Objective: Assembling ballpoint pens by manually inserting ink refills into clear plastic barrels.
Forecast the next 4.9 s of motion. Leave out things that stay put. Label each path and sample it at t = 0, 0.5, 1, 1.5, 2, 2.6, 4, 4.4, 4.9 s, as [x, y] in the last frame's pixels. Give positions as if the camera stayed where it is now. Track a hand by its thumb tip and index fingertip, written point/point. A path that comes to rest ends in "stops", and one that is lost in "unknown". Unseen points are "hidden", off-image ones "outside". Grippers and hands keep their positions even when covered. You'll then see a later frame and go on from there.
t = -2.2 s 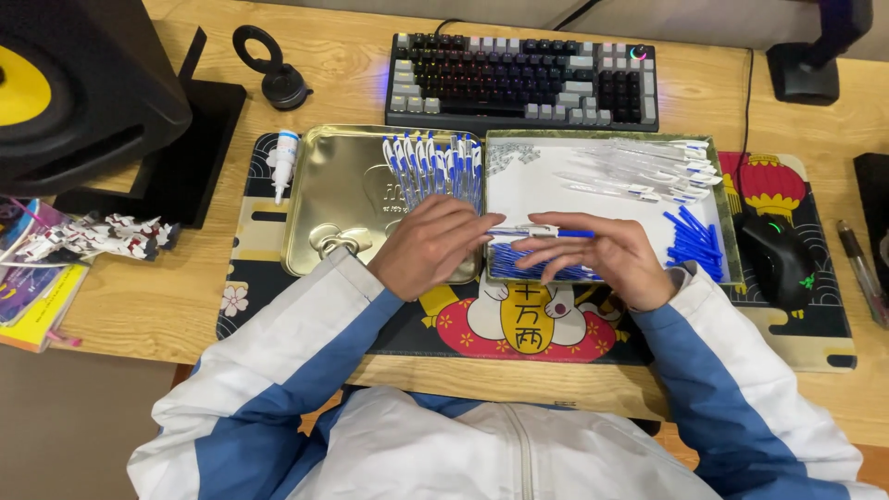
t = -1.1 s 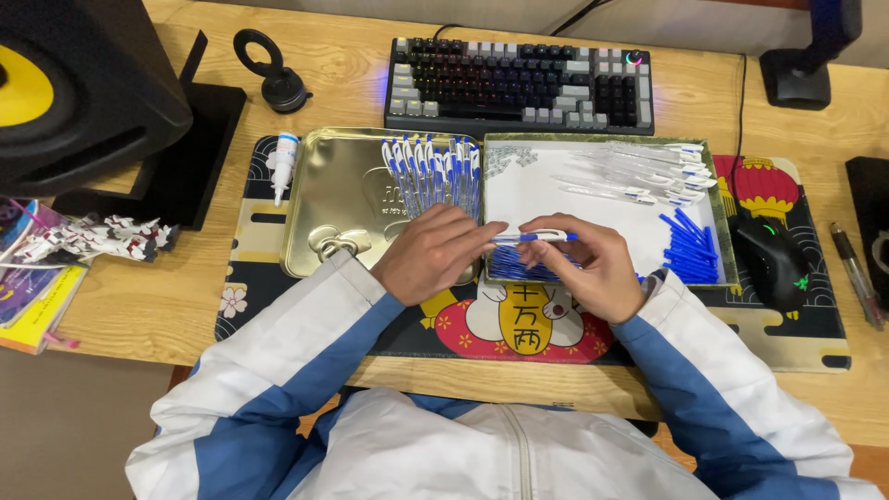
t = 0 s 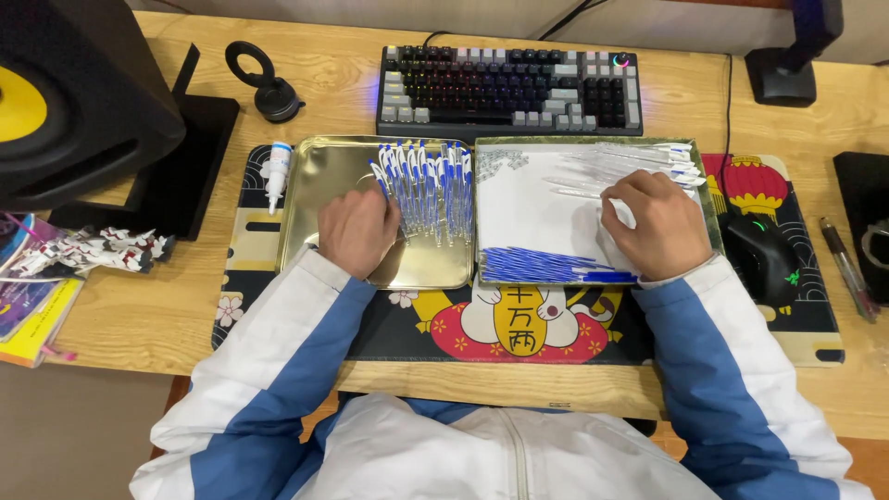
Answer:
clear pen barrel with white clip: hidden hidden [602, 197] [600, 200] [509, 222] [468, 191] [472, 207] [478, 207] [488, 217]
left hand: [393, 208]/[377, 229] [389, 198]/[373, 205] [397, 195]/[373, 203] [393, 186]/[371, 193] [461, 225]/[471, 195] [446, 207]/[453, 193] [452, 219]/[459, 206] [452, 220]/[461, 207] [459, 225]/[467, 215]
right hand: [605, 202]/[607, 198] [616, 218]/[621, 208] [631, 208]/[636, 199] [624, 203]/[630, 200] [540, 230]/[539, 227] [504, 219]/[500, 188] [514, 219]/[517, 210] [535, 202]/[523, 191] [538, 210]/[529, 200]

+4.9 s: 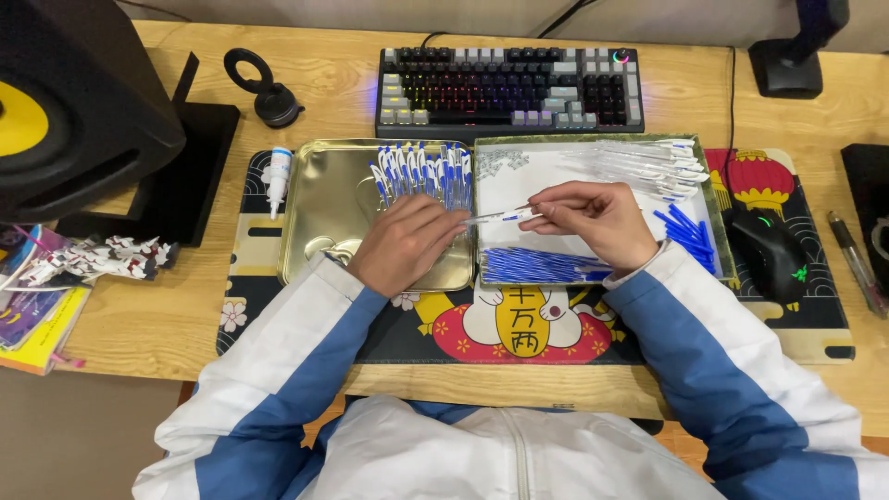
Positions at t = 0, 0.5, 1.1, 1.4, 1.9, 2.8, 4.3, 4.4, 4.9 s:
thin blue ink refill: hidden hidden hidden hidden hidden [526, 251] [567, 204] [568, 204] [566, 213]
right hand: [540, 210]/[530, 200] [538, 211]/[529, 201] [546, 202]/[539, 195] [543, 205]/[538, 195] [526, 233]/[520, 190] [527, 240]/[524, 237] [550, 206]/[545, 200] [548, 208]/[543, 202] [544, 215]/[539, 208]

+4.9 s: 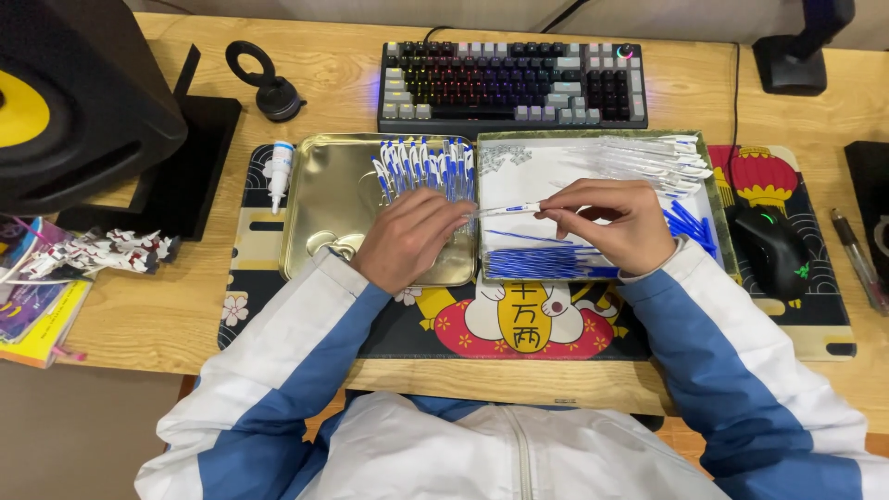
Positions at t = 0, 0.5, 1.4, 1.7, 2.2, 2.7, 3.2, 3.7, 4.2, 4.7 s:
clear pen barrel with white clip: [493, 211] [488, 211] [498, 216] [498, 233] [497, 233] [495, 228] [494, 234] stops
thin blue ink refill: [569, 208] [566, 207] [573, 216] [567, 237] [566, 237] [555, 223] [499, 234] [491, 235] stops
left hand: [463, 221]/[475, 207] [461, 221]/[474, 208] [464, 223]/[475, 212] [465, 233]/[478, 223] [467, 236]/[481, 224] [470, 240]/[484, 227] [475, 246]/[482, 229] stops
right hand: [547, 211]/[542, 204] [554, 205]/[539, 196] [553, 216]/[534, 205] [547, 229]/[528, 227] [546, 235]/[527, 229] [656, 145]/[599, 168] [647, 263]/[650, 251] [663, 253]/[668, 245] [667, 260]/[676, 255] [668, 254]/[675, 247]

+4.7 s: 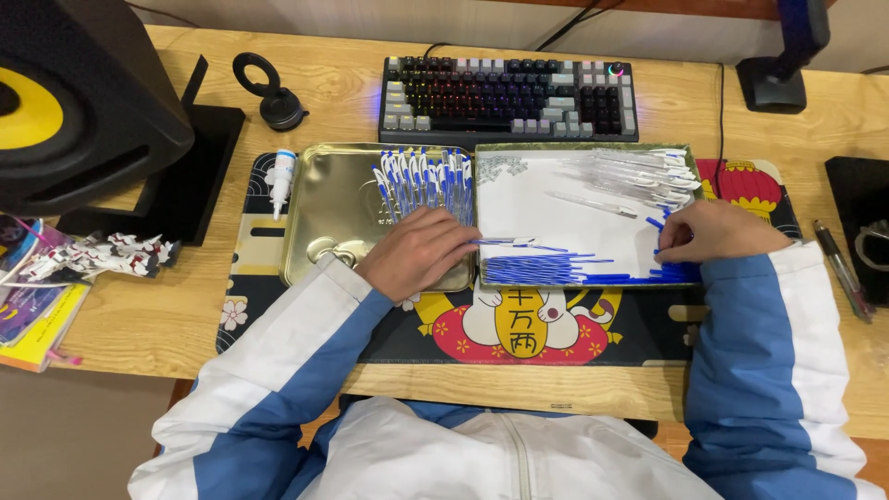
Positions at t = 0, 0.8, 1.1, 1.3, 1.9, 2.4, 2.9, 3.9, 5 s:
blue plastic pen plunger: hidden [658, 253] [659, 251] [656, 251] [654, 250] [653, 253] [642, 224] [551, 234] [557, 241]
right hand: [659, 261]/[665, 255] [656, 262]/[662, 256] [654, 262]/[660, 256] [652, 261]/[657, 256] [650, 253]/[652, 250] [654, 259]/[653, 255] [635, 236]/[638, 227] [545, 240]/[542, 227] [545, 244]/[540, 235]

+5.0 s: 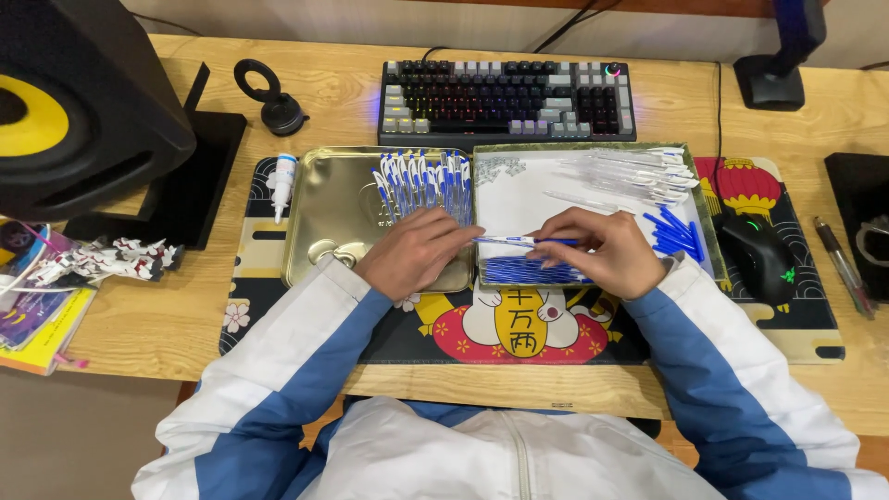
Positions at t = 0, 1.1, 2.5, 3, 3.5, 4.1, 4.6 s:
clear pen barrel with white clip: [489, 239] [493, 246] [509, 262] [496, 266] [507, 265] [458, 185] [372, 203]
blue plastic pen plunger: [556, 242] [538, 253] [546, 265] [530, 274] [541, 276] [477, 151] hidden
left hand: [463, 244]/[480, 232] [467, 249]/[489, 236] [479, 267]/[499, 252] [472, 263]/[495, 249] [471, 264]/[497, 251] [448, 226]/[456, 202] [387, 218]/[371, 232]
right hand: [543, 245]/[538, 235] [555, 255]/[498, 243] [514, 270]/[501, 258] [535, 275]/[495, 267] [512, 293]/[501, 277] [526, 260]/[510, 209] [548, 234]/[522, 227]

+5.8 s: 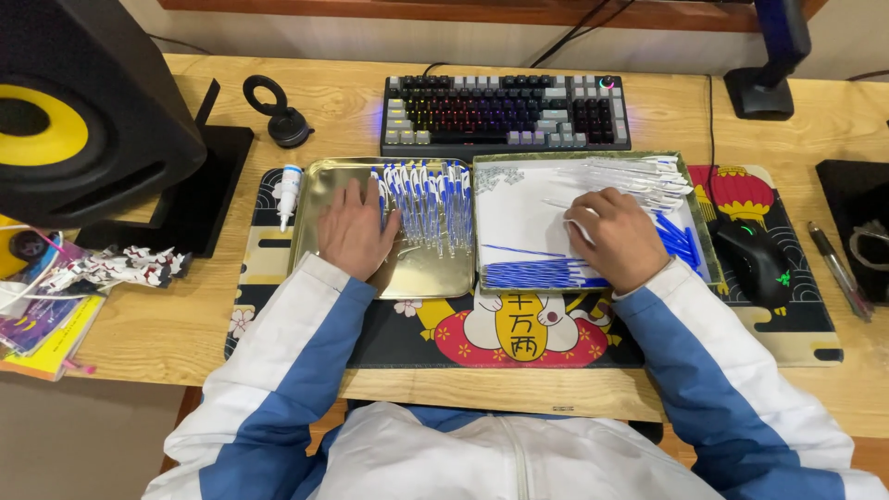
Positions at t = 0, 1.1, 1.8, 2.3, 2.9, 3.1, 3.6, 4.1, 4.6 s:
clear pen barrel with white clip: [581, 208] [576, 200] [503, 219] [481, 219] [474, 208] stops
left hand: [399, 213]/[371, 182] [400, 193]/[376, 174] [439, 225]/[462, 202] [449, 233]/[468, 215] [443, 220]/[455, 205] stops
right hand: [570, 225]/[571, 217] [586, 209]/[584, 198] [517, 223]/[506, 215] [484, 227]/[472, 214] [496, 228]/[478, 195] [490, 232]/[475, 200] [494, 231]/[479, 197] [502, 225]/[481, 190] [511, 220]/[491, 188]

